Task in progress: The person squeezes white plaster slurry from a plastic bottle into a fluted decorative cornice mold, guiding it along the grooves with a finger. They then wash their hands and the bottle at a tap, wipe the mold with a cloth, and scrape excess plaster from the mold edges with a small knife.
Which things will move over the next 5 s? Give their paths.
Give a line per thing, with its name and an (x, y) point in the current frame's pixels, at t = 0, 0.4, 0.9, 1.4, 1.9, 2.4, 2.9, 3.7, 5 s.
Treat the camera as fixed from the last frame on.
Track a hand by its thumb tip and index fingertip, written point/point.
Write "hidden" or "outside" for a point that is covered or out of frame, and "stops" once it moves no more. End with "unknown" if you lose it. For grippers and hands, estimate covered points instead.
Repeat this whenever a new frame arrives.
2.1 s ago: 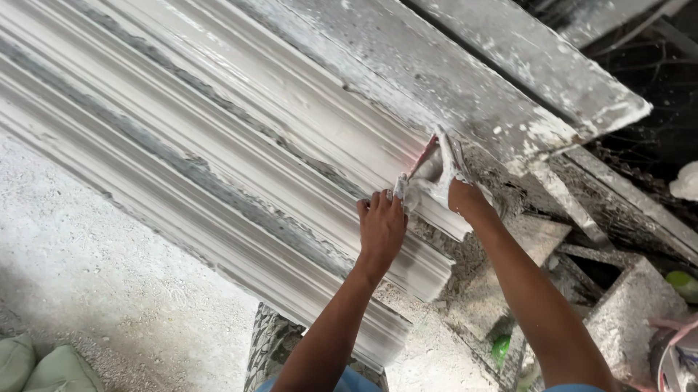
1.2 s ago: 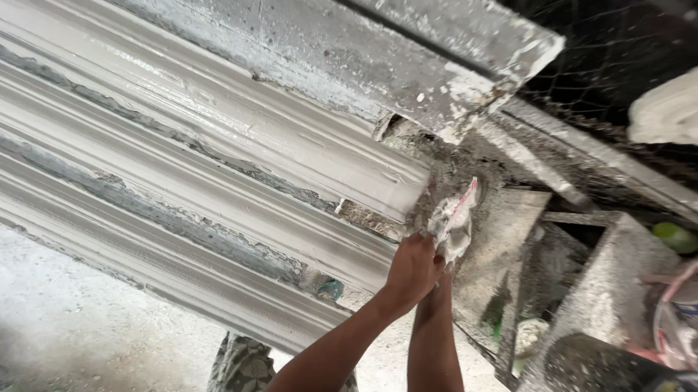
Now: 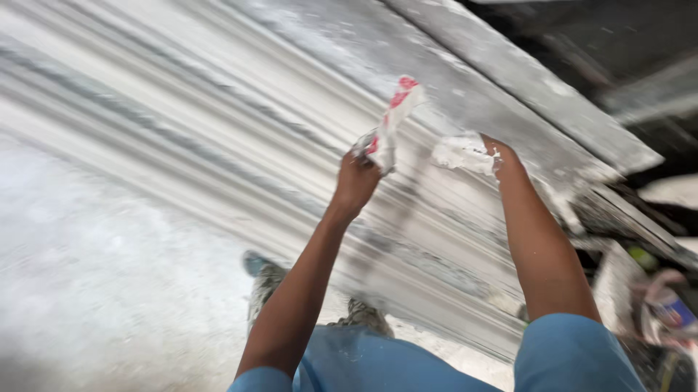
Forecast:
red and white plastic scraper: (394, 118) outside outside outside outside outside outside outside outside
left hand: (381, 167)/(383, 143) (175, 25)/(178, 2) outside outside outside outside outside outside outside
right hand: (443, 137)/(437, 134) (212, 1)/(218, 7) outside outside outside outside outside outside outside

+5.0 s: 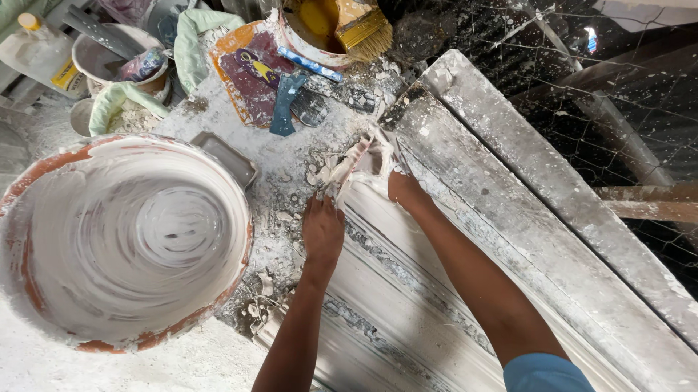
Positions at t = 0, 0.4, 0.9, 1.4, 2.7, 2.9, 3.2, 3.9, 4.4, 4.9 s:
red and white plastic scraper: (356, 163) (349, 161) (384, 188) (436, 230) outside outside outside outside outside outside
left hand: (335, 208)/(325, 194) (331, 204)/(321, 189) (368, 234)/(364, 229) (418, 280)/(414, 273) outside outside outside outside outside outside
right hand: (350, 175)/(358, 142) (355, 163)/(361, 137) (379, 209)/(405, 155) (428, 253)/(456, 202) outside/(658, 386) outside outside outside outside outside

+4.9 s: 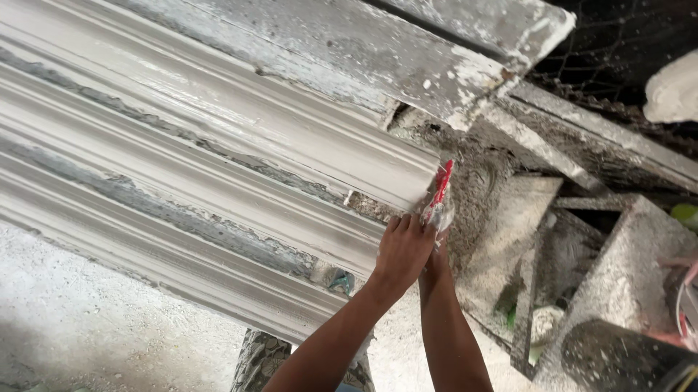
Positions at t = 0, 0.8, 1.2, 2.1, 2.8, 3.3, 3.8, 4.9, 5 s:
red and white plastic scraper: (441, 191) (453, 194) (463, 219) (541, 270) (506, 263) (484, 288) (480, 287) (485, 307) (505, 335)
left hand: (423, 239)/(426, 227) (430, 221)/(424, 206) (437, 258)/(433, 235) (537, 304)/(543, 288) (508, 309)/(516, 302) (484, 341)/(485, 321) (467, 331)/(457, 316) (468, 345)/(458, 323) (484, 366)/(475, 338)
right hand: (411, 204)/(422, 194) (580, 186)/(581, 179) (603, 260)/(569, 227) (602, 267)/(566, 228) (528, 219)/(487, 206) (503, 253)/(468, 239) (452, 312)/(433, 286) (553, 288)/(551, 262) (577, 365)/(572, 332)

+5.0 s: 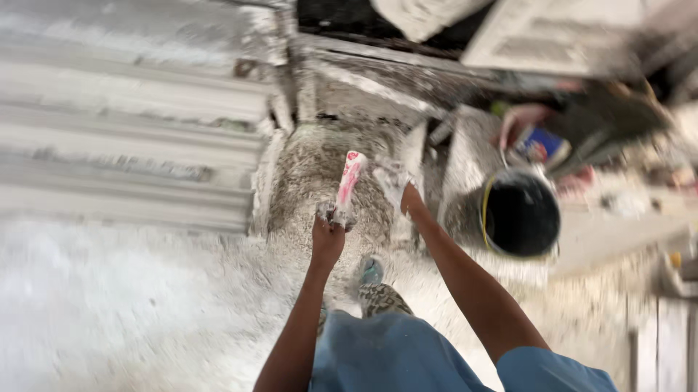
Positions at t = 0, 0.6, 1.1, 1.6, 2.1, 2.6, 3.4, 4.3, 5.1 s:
red and white plastic scraper: (348, 185) (501, 324) outside outside outside outside outside outside (621, 311)
left hand: (341, 211)/(333, 198) (479, 330)/(479, 326) outside outside outside outside outside outside (617, 311)/(608, 308)
right hand: (380, 171)/(372, 154) (547, 364)/(539, 348) outside outside outside outside outside outside (640, 287)/(627, 275)

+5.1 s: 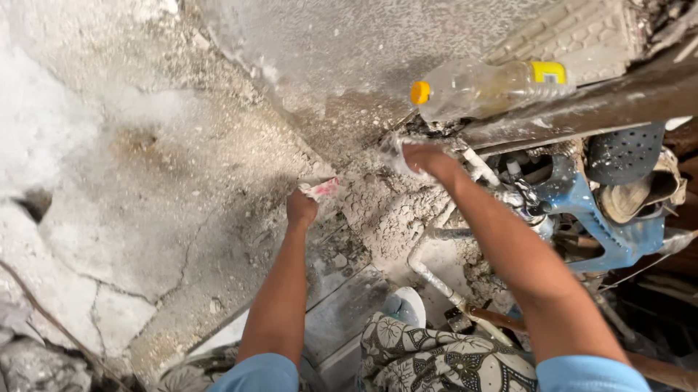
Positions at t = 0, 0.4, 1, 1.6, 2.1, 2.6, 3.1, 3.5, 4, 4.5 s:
left hand: (313, 183)/(309, 175) (379, 174)/(375, 165) (423, 160)/(426, 163) (423, 159)/(423, 159) (424, 170)/(417, 164) (452, 152)/(450, 161) (435, 152)/(439, 149) (429, 188)/(424, 167) (451, 157)/(442, 155) (464, 163)/(461, 169)
right hand: (372, 158)/(384, 148) (426, 149)/(406, 145) (428, 157)/(418, 151) (409, 153)/(400, 151) (421, 132)/(405, 141) (423, 159)/(412, 166) (404, 172)/(400, 172) (416, 125)/(407, 144) (421, 126)/(405, 137) (445, 168)/(429, 164)

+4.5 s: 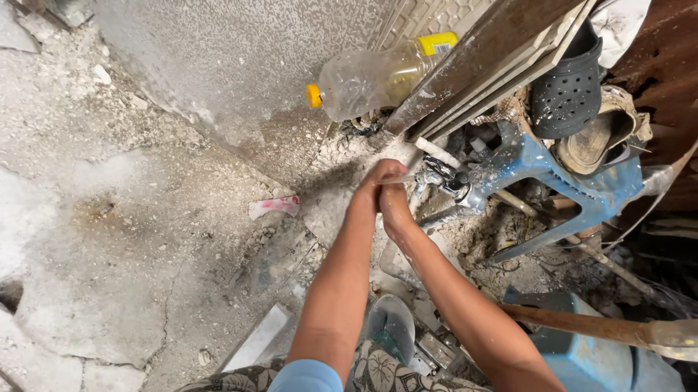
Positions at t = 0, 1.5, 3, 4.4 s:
red and white plastic scraper: (274, 207) (274, 207) (274, 207) (340, 187)
left hand: (405, 159)/(405, 166) (365, 148)/(368, 149) (365, 192)/(371, 179) (347, 191)/(343, 179)
right hand: (391, 169)/(378, 168) (358, 175)/(362, 151) (366, 158)/(358, 164) (349, 224)/(337, 249)

